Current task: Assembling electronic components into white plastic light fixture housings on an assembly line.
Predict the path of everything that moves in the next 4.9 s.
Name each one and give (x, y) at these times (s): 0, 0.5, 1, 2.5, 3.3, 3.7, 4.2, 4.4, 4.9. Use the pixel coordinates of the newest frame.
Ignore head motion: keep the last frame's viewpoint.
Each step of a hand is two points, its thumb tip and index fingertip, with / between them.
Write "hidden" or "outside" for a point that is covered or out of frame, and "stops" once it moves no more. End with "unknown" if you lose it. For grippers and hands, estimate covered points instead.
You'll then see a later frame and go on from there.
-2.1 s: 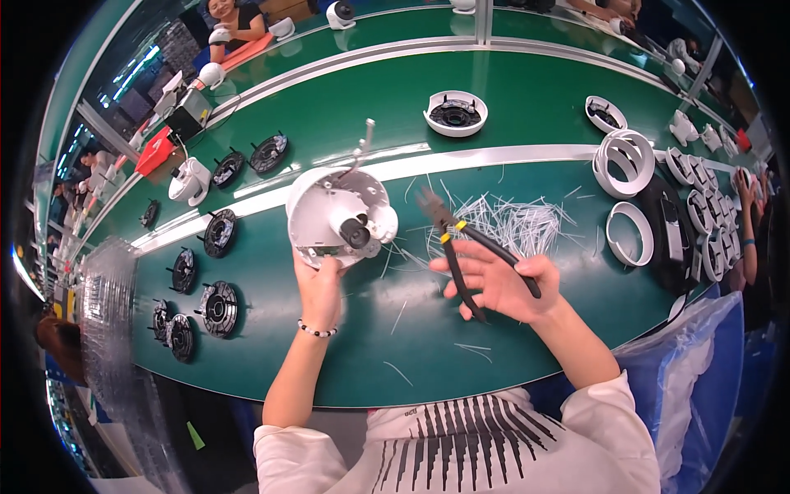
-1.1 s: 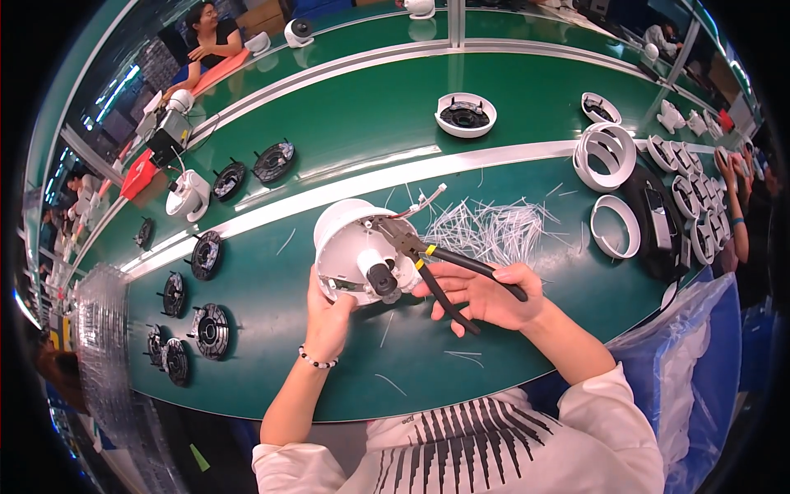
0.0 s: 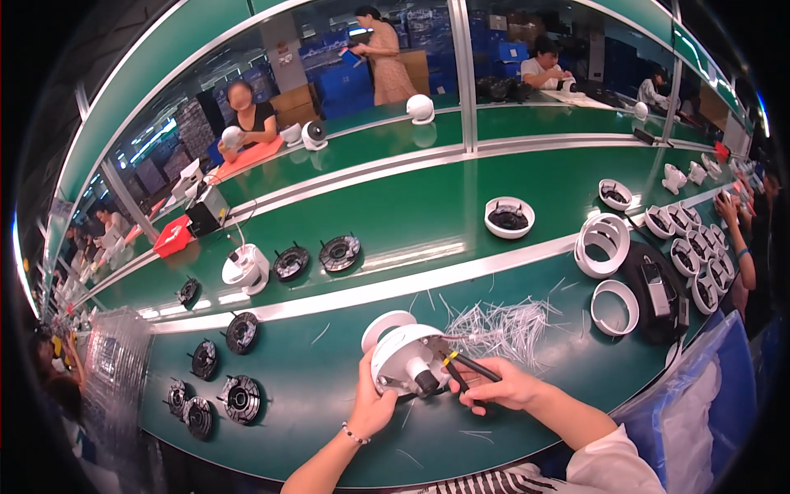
black-handled cutting pliers: (457, 367) (459, 356) (507, 344) (487, 351) (499, 337) (507, 333) (494, 323) (494, 322) (487, 323)
white dome housing with wires: (407, 356) (408, 345) (404, 258) (522, 203) stops
white dome housing with wires: (246, 268) (246, 268) (246, 268) (246, 268) (246, 268) (246, 268) (347, 243) (364, 235) (466, 295)
black disc with circuit board: (291, 263) (291, 263) (291, 263) (362, 252) (252, 340) (258, 345) stops
black disc with circuit board: (339, 253) (339, 253) hidden (404, 244) (288, 367) (292, 364) stops
left hand: (389, 390)/(380, 345) (389, 379)/(371, 332) (397, 292)/(386, 260) (388, 254)/(386, 251) (274, 351)/(268, 348) (279, 337)/(273, 334) (337, 242)/(344, 245) (361, 251)/(357, 236) (407, 329)/(409, 286)
right hand: (470, 396)/(447, 371) (468, 392)/(457, 379) (554, 379)/(478, 354) (526, 389)/(469, 360) (533, 384)/(477, 345) (541, 380)/(483, 337) (525, 365)/(475, 330) (528, 356)/(475, 329) (526, 332)/(470, 336)

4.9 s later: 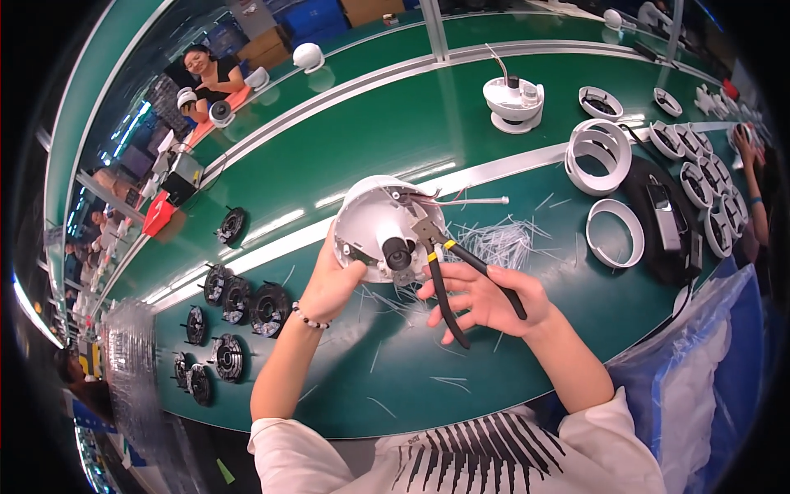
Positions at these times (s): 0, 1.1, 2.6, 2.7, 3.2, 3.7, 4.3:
black-handled cutting pliers: (444, 256) (449, 265) (476, 236) (469, 234) (451, 256) (430, 292) (461, 244)
white dome housing with wires: (388, 228) (417, 247) (414, 127) (402, 132) (449, 123) stops
black disc with circuit board: (231, 226) (231, 226) (231, 226) (231, 226) (298, 194) (286, 306) (297, 303)
left hand: (364, 265)/(364, 215) (336, 279)/(356, 208) (423, 130)/(429, 138) (405, 136)/(397, 146) (315, 203)/(296, 206) (307, 333)/(287, 315) (410, 428)/(356, 366)
right hand: (492, 267)/(428, 271) (476, 306)/(442, 275) (491, 274)/(469, 238) (486, 275)/(463, 239) (467, 294)/(442, 256) (444, 342)/(426, 318) (482, 293)/(453, 252)

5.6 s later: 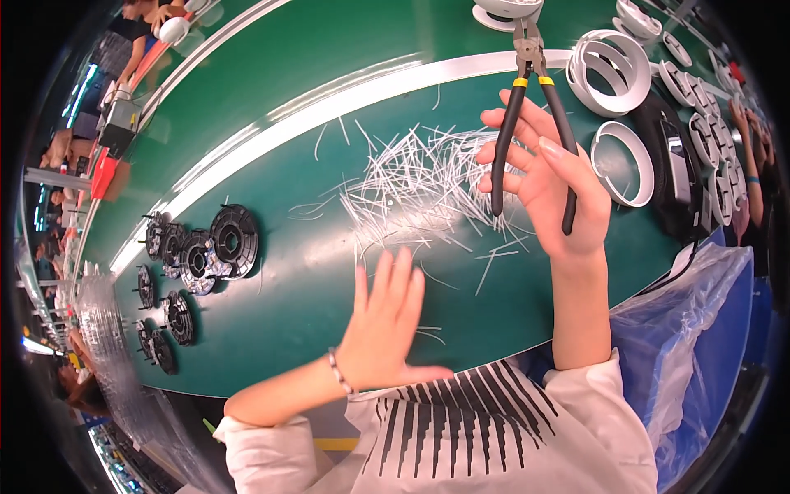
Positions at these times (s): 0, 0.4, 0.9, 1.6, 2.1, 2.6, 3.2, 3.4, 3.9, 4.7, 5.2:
black-handled cutting pliers: (532, 86) (520, 79) (575, 108) (419, 282) (384, 304) (394, 294) (375, 303) stops
black disc with circuit board: (233, 241) (233, 241) (233, 241) (233, 241) (233, 241) (233, 241) (241, 223) (247, 172) (302, 166) (316, 187) (315, 236)
white plastic ring: (622, 164) (622, 164) (622, 164) (622, 164) (622, 164) (622, 164) (622, 164) (630, 164) (478, 277) (377, 182) (307, 236)
pile of white cable tie clippings: (426, 183) (405, 178) (444, 171) stops
left hand: (450, 370)/(418, 272) (497, 237)/(502, 179) (319, 310)/(270, 281) (460, 361)/(447, 354) (465, 361)/(456, 362) (382, 382)/(378, 380) (229, 213)/(216, 190) (222, 169)/(220, 163) (275, 190)/(267, 169) (312, 227)/(290, 184) (246, 201)/(308, 187)
right hand: (550, 141)/(507, 99) (545, 132)/(491, 92) (616, 198)/(534, 95) (453, 345)/(423, 247) (409, 344)/(385, 278) (433, 322)/(392, 280) (498, 242)/(512, 213) (597, 178)/(615, 162) (440, 323)/(448, 321) (350, 278)/(423, 108) (308, 300)/(345, 155)

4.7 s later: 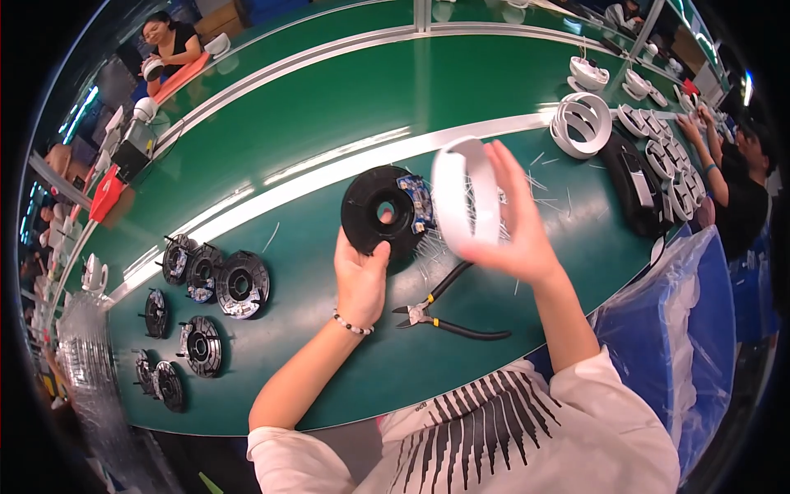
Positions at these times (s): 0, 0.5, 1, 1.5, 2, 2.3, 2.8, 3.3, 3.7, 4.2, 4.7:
black disc with circuit board: (386, 214) (397, 247) (397, 251) (438, 201) (438, 106) (422, 100) (505, 98) (537, 104) (487, 105) (457, 92) (457, 92)
white plastic ring: (467, 198) (405, 238) (398, 246) (443, 192) (439, 109) (424, 102) (518, 102) (548, 109) (489, 106) (458, 91) (458, 91)
white plastic ring: (584, 120) (584, 120) (584, 120) (584, 120) (593, 122) (588, 122) (602, 120) (602, 120) (602, 120) (597, 127) (603, 116)
left hand: (389, 243)/(368, 206) (340, 210)/(400, 204) (316, 217)/(399, 207) (369, 193)/(408, 171) (390, 89)/(407, 101) (379, 87)/(392, 97) (439, 93)/(449, 107) (429, 99)/(446, 113) (414, 102)/(428, 111) (393, 93)/(369, 100) (228, 269)/(224, 236)
right hand: (456, 262)/(493, 151) (397, 298)/(438, 179) (392, 308)/(418, 181) (398, 255)/(466, 149) (583, 128)/(590, 108) (600, 119)/(604, 107) (483, 156)/(482, 112) (482, 155)/(479, 130) (532, 114)/(542, 68) (616, 104)/(614, 99) (616, 94)/(619, 94)

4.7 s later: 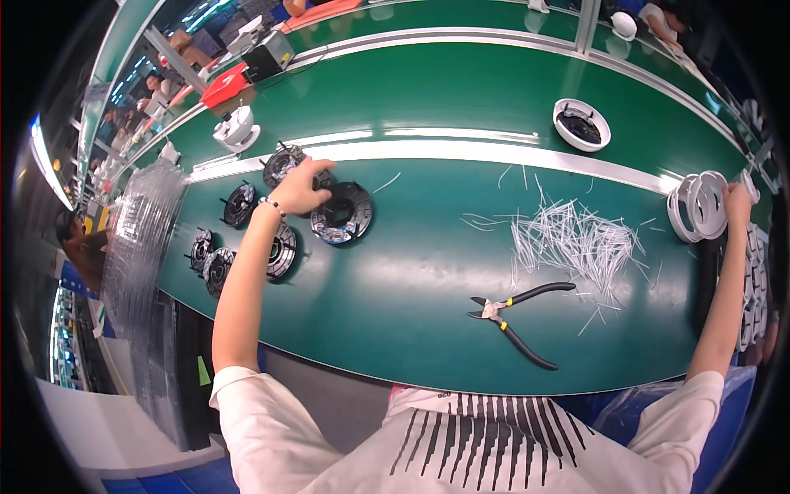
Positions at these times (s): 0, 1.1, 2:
black disc with circuit board: (341, 212) (445, 200) (473, 271)
white plastic ring: (710, 204) (484, 298) (477, 267)
white plastic ring: (700, 206) (681, 283) (681, 283)
left hand: (326, 196)/(334, 166) (416, 197)/(431, 183) (440, 224)/(478, 226)
right hand: (727, 187)/(731, 189) (491, 345)/(498, 251) (475, 328)/(519, 207)

